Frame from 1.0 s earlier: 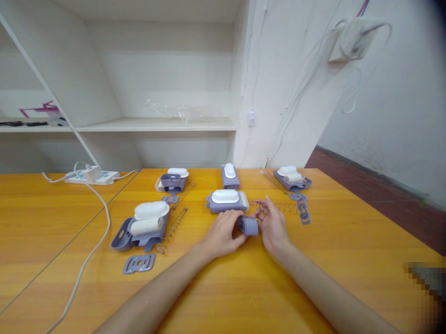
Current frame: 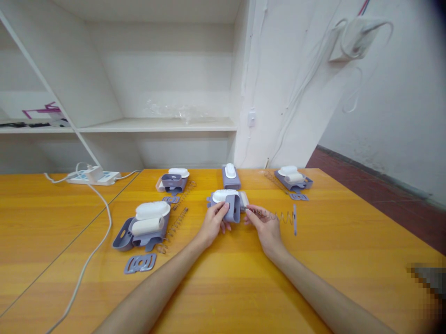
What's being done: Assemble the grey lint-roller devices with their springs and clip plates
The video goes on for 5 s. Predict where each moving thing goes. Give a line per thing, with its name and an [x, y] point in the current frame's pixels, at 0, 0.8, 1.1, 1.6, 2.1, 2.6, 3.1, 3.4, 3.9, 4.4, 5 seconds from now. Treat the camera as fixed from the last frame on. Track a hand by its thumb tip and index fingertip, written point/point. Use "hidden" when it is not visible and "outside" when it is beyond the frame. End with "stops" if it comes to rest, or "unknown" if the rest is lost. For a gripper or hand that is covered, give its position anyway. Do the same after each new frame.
grey lint-roller body with white oval top: [224, 198] [224, 198] [224, 198] [224, 198] [224, 198] [224, 198] [224, 198] [224, 198] [230, 206] [247, 208] [259, 200]
grey end cap: [233, 209] [236, 213] [235, 213] [235, 213] [236, 213] [235, 215] [233, 213] [211, 200] [205, 196] [198, 193] [199, 195]
metal spring with grey clip plate: [277, 217] [273, 223] [272, 222] [272, 222] [273, 223] [267, 223] [267, 221] [224, 182] [227, 188] [218, 188] [220, 194]
left hand: [229, 203]/[232, 210] [233, 207]/[237, 209] [233, 207]/[238, 208] [233, 207]/[237, 208] [234, 207]/[237, 208] [236, 211]/[238, 207] [231, 208]/[235, 207] [205, 197]/[212, 203] [199, 195]/[203, 200] [193, 193]/[197, 195] [194, 193]/[198, 196]
right hand: [248, 211]/[248, 207] [244, 216]/[241, 212] [244, 215]/[241, 212] [245, 215]/[242, 211] [245, 216]/[242, 212] [242, 216]/[239, 213] [239, 219]/[239, 205] [247, 213]/[245, 203] [240, 220]/[244, 206] [257, 222]/[254, 199] [265, 215]/[266, 191]

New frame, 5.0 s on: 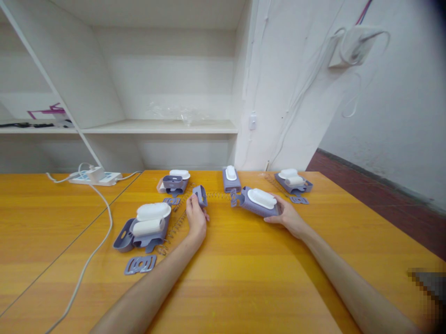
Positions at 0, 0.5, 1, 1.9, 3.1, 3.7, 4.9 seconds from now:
grey end cap: [200, 197] [204, 197] [206, 197] [211, 198] [206, 196] [209, 197] [221, 206]
metal spring with grey clip plate: [221, 196] [226, 196] [227, 194] [229, 190] [227, 196] [227, 203] [232, 204]
right hand: [266, 218]/[266, 194] [265, 218]/[267, 194] [261, 220]/[263, 198] [273, 200]/[264, 195] [276, 196]/[273, 192] [275, 197]/[271, 194] [272, 198]/[267, 197]

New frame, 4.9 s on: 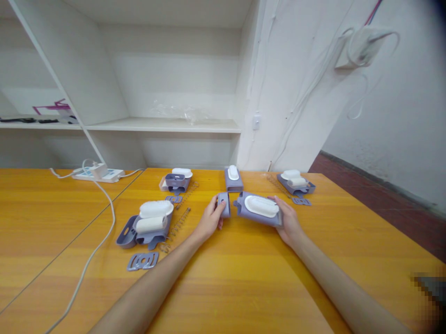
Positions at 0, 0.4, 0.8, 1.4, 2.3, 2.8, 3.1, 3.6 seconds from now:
grey lint-roller body with white oval top: [260, 210] [259, 210] [256, 215] [252, 212] [250, 215] [248, 216] [244, 211] [242, 210]
left hand: [225, 202]/[225, 197] [227, 204]/[224, 194] [228, 205]/[225, 195] [222, 200]/[222, 195] [234, 213]/[227, 196] [245, 230]/[226, 193] [239, 217]/[223, 193] [236, 211]/[227, 199]
right hand: [275, 198]/[269, 197] [272, 199]/[267, 199] [270, 201]/[265, 200] [269, 200]/[264, 201] [269, 204]/[263, 205] [267, 205]/[262, 206] [263, 208]/[259, 205] [247, 225]/[251, 208]

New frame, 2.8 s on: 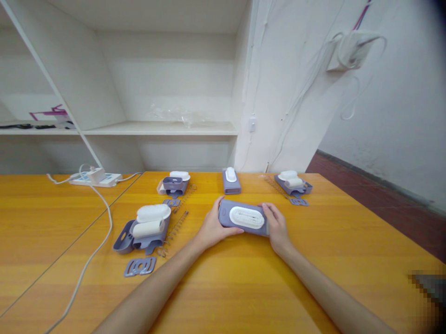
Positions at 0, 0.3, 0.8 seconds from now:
grey end cap: [225, 212] [220, 206] [220, 203]
left hand: [242, 232]/[223, 195] [236, 220]/[220, 196] [233, 213]/[224, 202]
right hand: [264, 207]/[259, 208] [260, 209]/[256, 206] [244, 227]/[249, 210]

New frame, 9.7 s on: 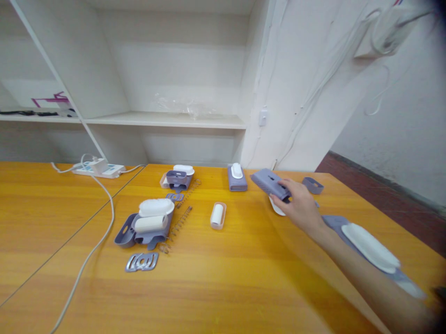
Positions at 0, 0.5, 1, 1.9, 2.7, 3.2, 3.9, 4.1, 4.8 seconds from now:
grey lint-roller body with keyhole slots: [270, 184] [253, 228] [246, 234] [249, 224] [253, 221] [253, 221] [252, 205] [253, 204] [248, 218]
white lint roll: [217, 214] [217, 214] [217, 214] [217, 227] [226, 229] [244, 246] [278, 208] [278, 208] [270, 211]
clear plastic roller cover: [218, 217] [218, 217] [218, 217] [219, 228] [225, 226] [207, 200] [216, 196] stops
right hand: [276, 194]/[277, 182] [263, 245]/[259, 227] [255, 259]/[254, 236] [263, 267]/[252, 253] [237, 217]/[221, 223] [240, 241]/[235, 234] [279, 208]/[280, 197] [280, 206]/[282, 199] [274, 206]/[275, 200]

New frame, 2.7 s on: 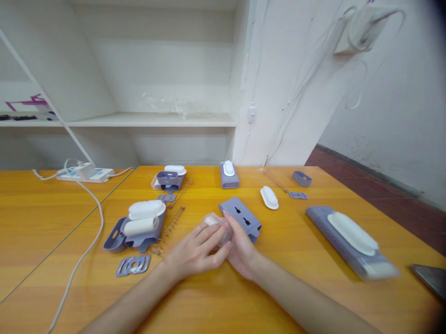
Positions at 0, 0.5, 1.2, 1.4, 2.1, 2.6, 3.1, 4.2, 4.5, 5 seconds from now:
grey lint-roller body with keyhole slots: [241, 217] [241, 217] [241, 201] [242, 200] [237, 214] [231, 208] [230, 209] [231, 212] [232, 212] [227, 206]
white lint roll: [216, 226] [234, 241] [267, 202] [268, 203] [261, 206] [257, 205] [251, 206] [248, 210] [248, 211] [244, 200]
clear plastic roller cover: [215, 224] [197, 199] [206, 194] stops
left hand: [216, 246]/[226, 245] [204, 202]/[196, 185] [231, 212]/[230, 195] [244, 222]/[237, 198] [230, 226]/[240, 213] [221, 225]/[229, 207] [230, 221]/[228, 209] [230, 224]/[227, 201] [230, 224]/[227, 206] [230, 219]/[222, 196]
right hand: [226, 213]/[211, 221] [229, 236]/[226, 230] [268, 202]/[269, 191] [269, 200]/[271, 194] [263, 200]/[265, 195] [260, 199]/[261, 194] [252, 200]/[252, 197] [240, 224]/[244, 197] [240, 225]/[243, 197] [238, 225]/[250, 194]

